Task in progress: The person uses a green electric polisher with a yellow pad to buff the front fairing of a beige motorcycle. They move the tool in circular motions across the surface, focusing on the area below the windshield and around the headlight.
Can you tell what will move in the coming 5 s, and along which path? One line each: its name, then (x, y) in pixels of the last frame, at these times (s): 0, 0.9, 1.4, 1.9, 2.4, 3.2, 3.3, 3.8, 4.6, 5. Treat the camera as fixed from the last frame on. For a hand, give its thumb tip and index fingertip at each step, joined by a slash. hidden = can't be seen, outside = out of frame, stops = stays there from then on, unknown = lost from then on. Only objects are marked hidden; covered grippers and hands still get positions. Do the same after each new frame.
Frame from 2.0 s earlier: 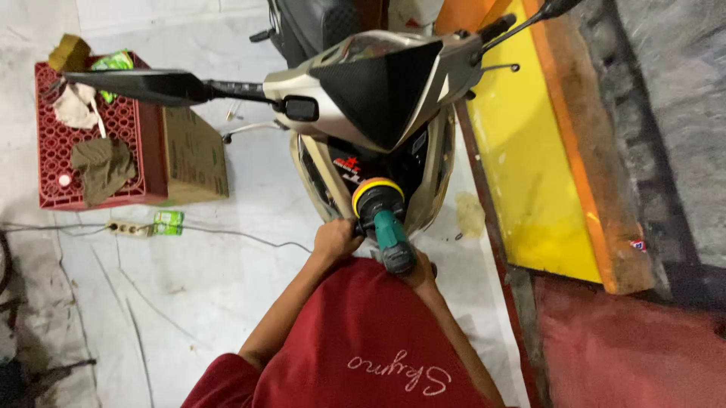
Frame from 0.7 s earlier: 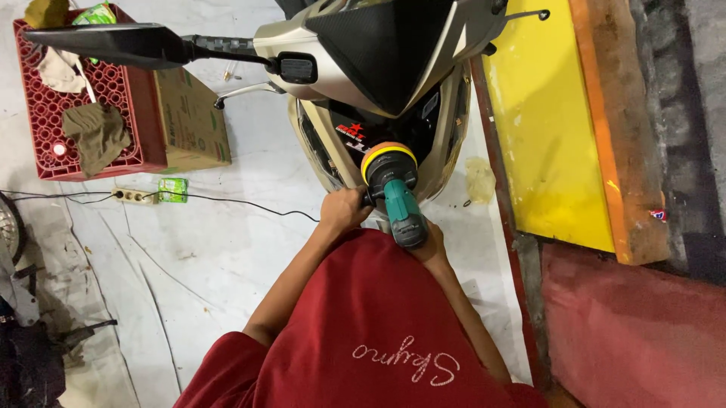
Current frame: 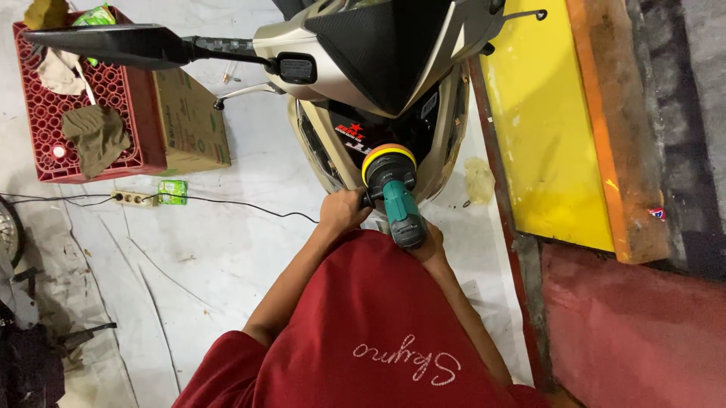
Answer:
right hand: (397, 233)/(407, 224) (400, 232)/(405, 223) (400, 234)/(406, 223) (400, 238)/(400, 231) (398, 241)/(398, 238) (395, 238)/(402, 221) stops

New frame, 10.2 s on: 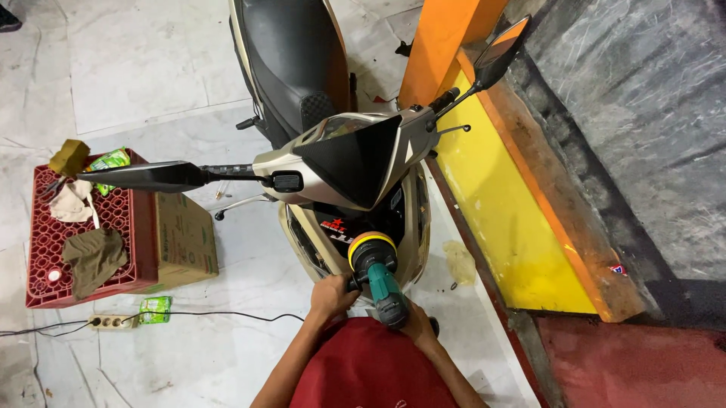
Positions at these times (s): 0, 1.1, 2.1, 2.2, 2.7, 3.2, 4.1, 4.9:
green electric polisher with yellow pad: (378, 277) (378, 277) (371, 284) (373, 283) (383, 275) (400, 274) (395, 280) (395, 282)
left hand: (357, 291)/(353, 282) (355, 292)/(352, 280) (345, 294)/(339, 288) (348, 292)/(339, 287) (364, 288)/(356, 278) (376, 284)/(368, 280) (374, 295)/(362, 293) (374, 297)/(367, 292)
right hand: (388, 313)/(391, 296) (388, 312)/(391, 295) (370, 330)/(377, 329) (371, 329)/(379, 329) (385, 323)/(391, 322) (405, 317)/(409, 313) (405, 324)/(407, 311) (405, 326)/(408, 308)

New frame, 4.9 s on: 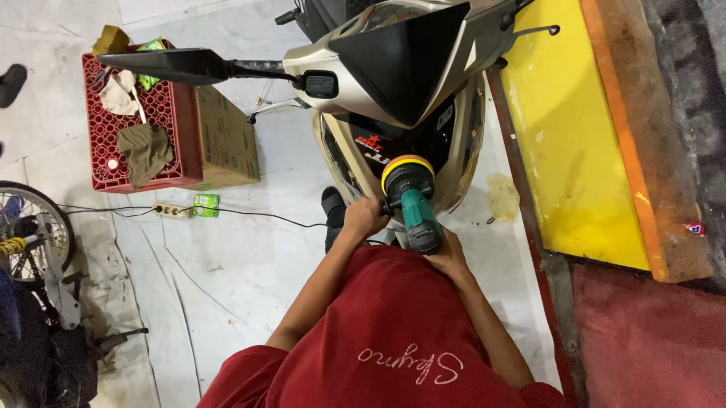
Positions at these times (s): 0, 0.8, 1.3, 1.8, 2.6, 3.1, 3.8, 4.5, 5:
green electric polisher with yellow pad: (413, 202) (414, 219) (412, 225) (413, 223) (410, 192) (406, 171) (385, 168) (387, 176) (398, 184)
left hand: (389, 214)/(382, 208) (394, 230)/(382, 224) (391, 238)/(381, 232) (391, 237)/(383, 228) (388, 209)/(379, 204) (384, 192)/(373, 187) (362, 190)/(357, 186) (366, 195)/(362, 189) (375, 203)/(367, 201)
right hand: (416, 246)/(423, 230) (420, 255)/(425, 244) (419, 260)/(424, 251) (418, 258)/(421, 247) (425, 235)/(426, 226) (411, 214)/(422, 212) (398, 216)/(399, 195) (396, 219)/(401, 197) (407, 228)/(413, 211)

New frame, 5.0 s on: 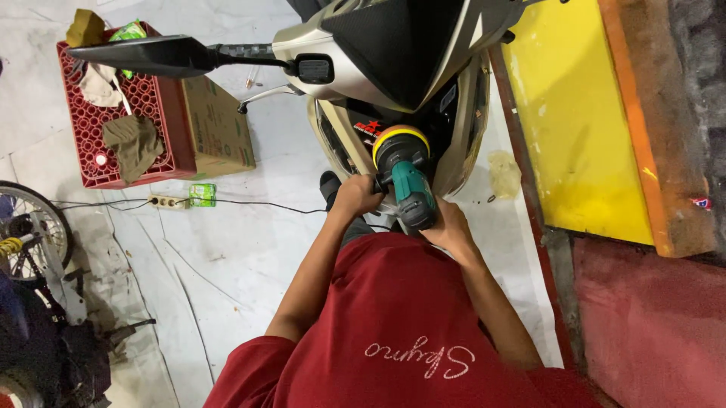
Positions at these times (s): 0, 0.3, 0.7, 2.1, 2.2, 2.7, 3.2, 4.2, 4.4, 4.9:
green electric polisher with yellow pad: (404, 175) (409, 182) (411, 187) (413, 198) (413, 198) (414, 202) (405, 206) (428, 198) stops
left hand: (381, 195)/(372, 192) (386, 197)/(380, 199) (387, 201)/(379, 198) (388, 210)/(377, 207) (386, 212)/(378, 206) (385, 208)/(378, 204) (380, 215)/(378, 199) (403, 215)/(395, 206) stops
right hand: (415, 222)/(420, 203) (414, 224)/(423, 207) (417, 230)/(425, 214) (420, 239)/(423, 227) (415, 240)/(421, 231) (407, 243)/(419, 246) (398, 246)/(408, 236) (435, 241)/(438, 221) (438, 242)/(440, 228) (434, 242)/(441, 234)

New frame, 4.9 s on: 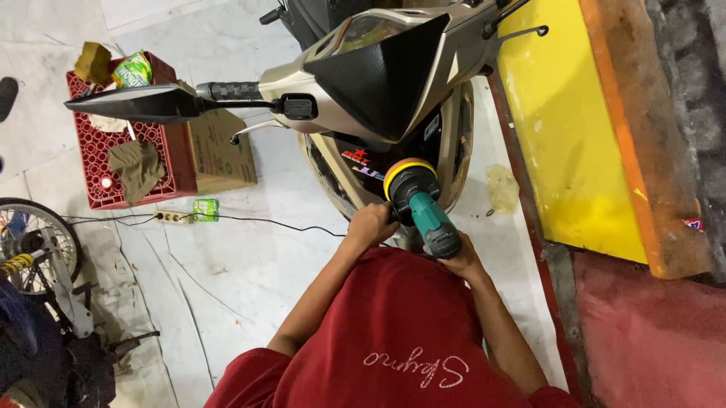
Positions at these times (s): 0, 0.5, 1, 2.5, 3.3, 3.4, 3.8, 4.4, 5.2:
right hand: (425, 250)/(432, 241) (427, 246)/(433, 230) (428, 245)/(433, 230) (430, 242)/(437, 235) (429, 242)/(437, 234) (430, 242)/(436, 231) (429, 244)/(436, 227) (427, 247)/(431, 233) (424, 247)/(429, 229)

